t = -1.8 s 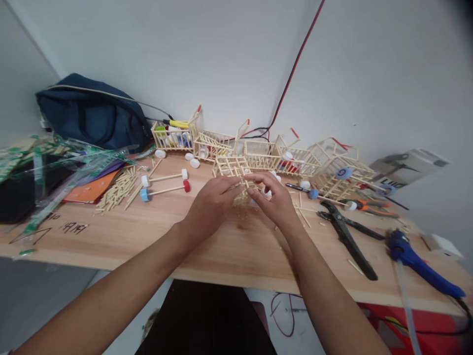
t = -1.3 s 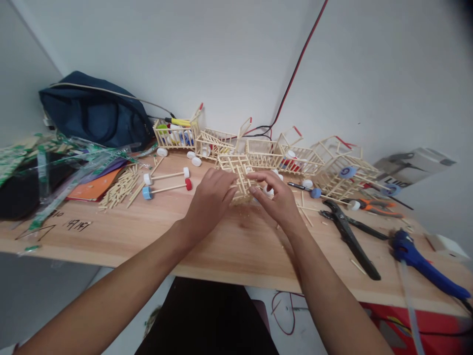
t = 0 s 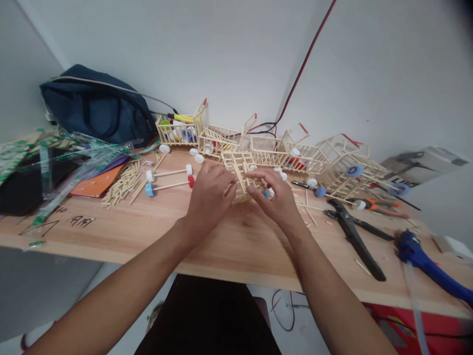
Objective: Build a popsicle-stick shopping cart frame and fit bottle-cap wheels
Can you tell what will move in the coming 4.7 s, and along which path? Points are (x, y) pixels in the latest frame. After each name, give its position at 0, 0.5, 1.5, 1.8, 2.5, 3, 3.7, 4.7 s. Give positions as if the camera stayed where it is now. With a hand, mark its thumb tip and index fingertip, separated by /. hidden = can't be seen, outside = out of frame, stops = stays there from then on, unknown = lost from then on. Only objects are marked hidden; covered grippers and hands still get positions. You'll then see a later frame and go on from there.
wooden stick piece with thin crossbar: (243, 177) (250, 177) (249, 176) (249, 174) (249, 227) stops
left hand: (235, 183)/(235, 187) (244, 180)/(243, 188) (246, 181)/(247, 185) (246, 176)/(247, 180) (246, 216)/(248, 222) (242, 226)/(241, 230) (241, 186)/(250, 182) (241, 185)/(252, 181)
right hand: (249, 187)/(246, 177) (259, 182)/(256, 172) (258, 182)/(254, 173) (258, 181)/(256, 172) (268, 179)/(264, 182) (258, 176)/(257, 182) (252, 178)/(255, 181) (246, 156)/(247, 160)

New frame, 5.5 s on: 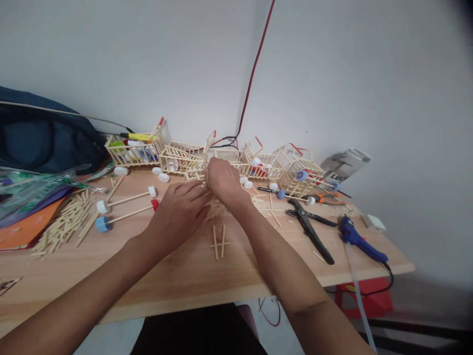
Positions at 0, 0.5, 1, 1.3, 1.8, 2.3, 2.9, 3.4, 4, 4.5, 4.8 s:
left hand: (205, 206)/(217, 200) (207, 207)/(214, 199) (207, 207)/(213, 199) (206, 207)/(214, 200) (205, 206)/(211, 201) (204, 208)/(210, 199) (202, 209)/(209, 196) (205, 211)/(210, 205) (212, 255)/(215, 257) (177, 251)/(184, 247) (191, 256)/(198, 253)
right hand: (211, 170)/(209, 172) (219, 178)/(220, 184) (221, 197)/(224, 201) (221, 198)/(225, 203) (222, 196)/(225, 202) (219, 191)/(219, 194) (222, 189)/(221, 194) (235, 211)/(231, 212) (224, 258)/(233, 262) (230, 252)/(237, 260) (227, 253)/(234, 260)

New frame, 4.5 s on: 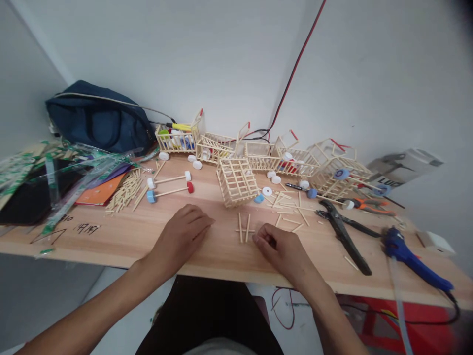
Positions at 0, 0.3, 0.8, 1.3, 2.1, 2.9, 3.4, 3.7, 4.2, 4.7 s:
wooden stick piece with thin crossbar: (246, 229) (246, 229) (246, 229) (246, 229) (246, 228) (248, 193) (247, 189) stops
left hand: (210, 226)/(216, 224) (222, 232)/(227, 231) (234, 235)/(241, 235) (242, 240)/(244, 245) (238, 235)/(239, 241) (232, 198)/(237, 194) (234, 189)/(244, 184) (234, 192)/(248, 186) (238, 194)/(247, 194) (234, 193)/(248, 190)
right hand: (256, 237)/(262, 247) (253, 238)/(259, 246) (256, 239)/(260, 246) (260, 237)/(261, 245) (249, 237)/(251, 245) (260, 210)/(263, 218) (256, 203)/(259, 211) (255, 201)/(259, 210) stops

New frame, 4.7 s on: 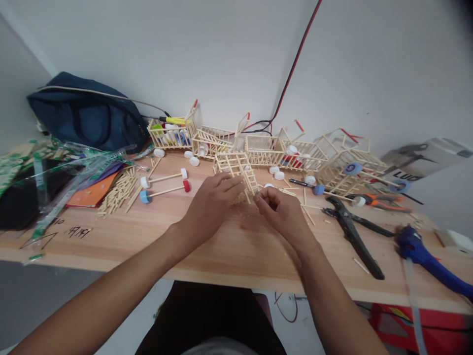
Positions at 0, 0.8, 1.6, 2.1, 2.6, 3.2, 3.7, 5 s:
right hand: (256, 198)/(260, 206) (250, 206)/(245, 177) (247, 203)/(244, 176) (247, 203)/(244, 176) (247, 203)/(244, 175) (247, 204)/(244, 176) (247, 204)/(247, 172) (258, 194)/(260, 193)

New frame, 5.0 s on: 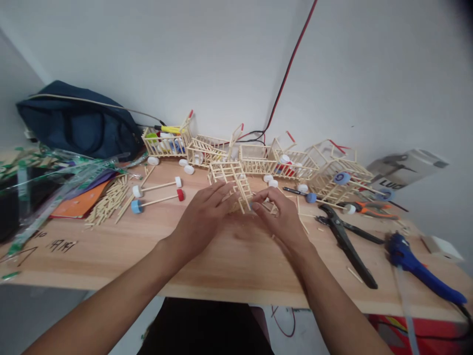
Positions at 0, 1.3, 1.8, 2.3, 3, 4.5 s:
wooden stick piece with thin crossbar: (242, 195) (251, 214) (250, 225) (246, 223) (251, 227) (251, 229)
short wooden stick: hidden (245, 215) (239, 223) (236, 226) (245, 229) (245, 233)
left hand: (219, 207)/(239, 196) (251, 225)/(244, 230) (245, 232)/(240, 248) (248, 232)/(239, 246) (259, 233)/(250, 247) (254, 238)/(247, 251)
right hand: (252, 203)/(254, 202) (259, 225)/(260, 234) (261, 233)/(264, 251) (258, 233)/(264, 249) (257, 228)/(261, 243) (254, 235)/(257, 236)

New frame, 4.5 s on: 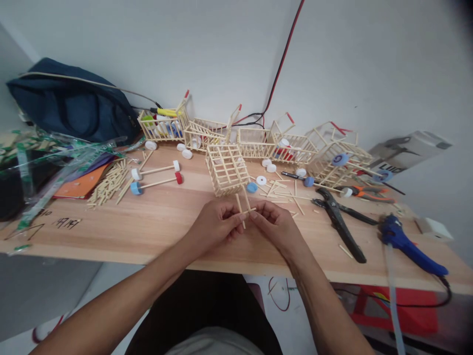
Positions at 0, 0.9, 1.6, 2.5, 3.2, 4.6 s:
wooden stick piece with thin crossbar: (247, 208) (248, 207) (251, 211) (255, 211) (261, 205) (255, 209)
short wooden stick: (241, 211) (243, 212) (244, 224) (252, 228) (248, 223) (248, 210)
left hand: (249, 215)/(242, 228) (248, 207)/(244, 209) (247, 222)/(249, 227) (250, 238)/(258, 240) (249, 221)/(248, 226) (251, 199)/(241, 209)
right hand: (249, 213)/(252, 215) (249, 212)/(252, 216) (249, 216)/(253, 221) (252, 215)/(255, 221) (263, 206)/(264, 213) (255, 214)/(259, 222)

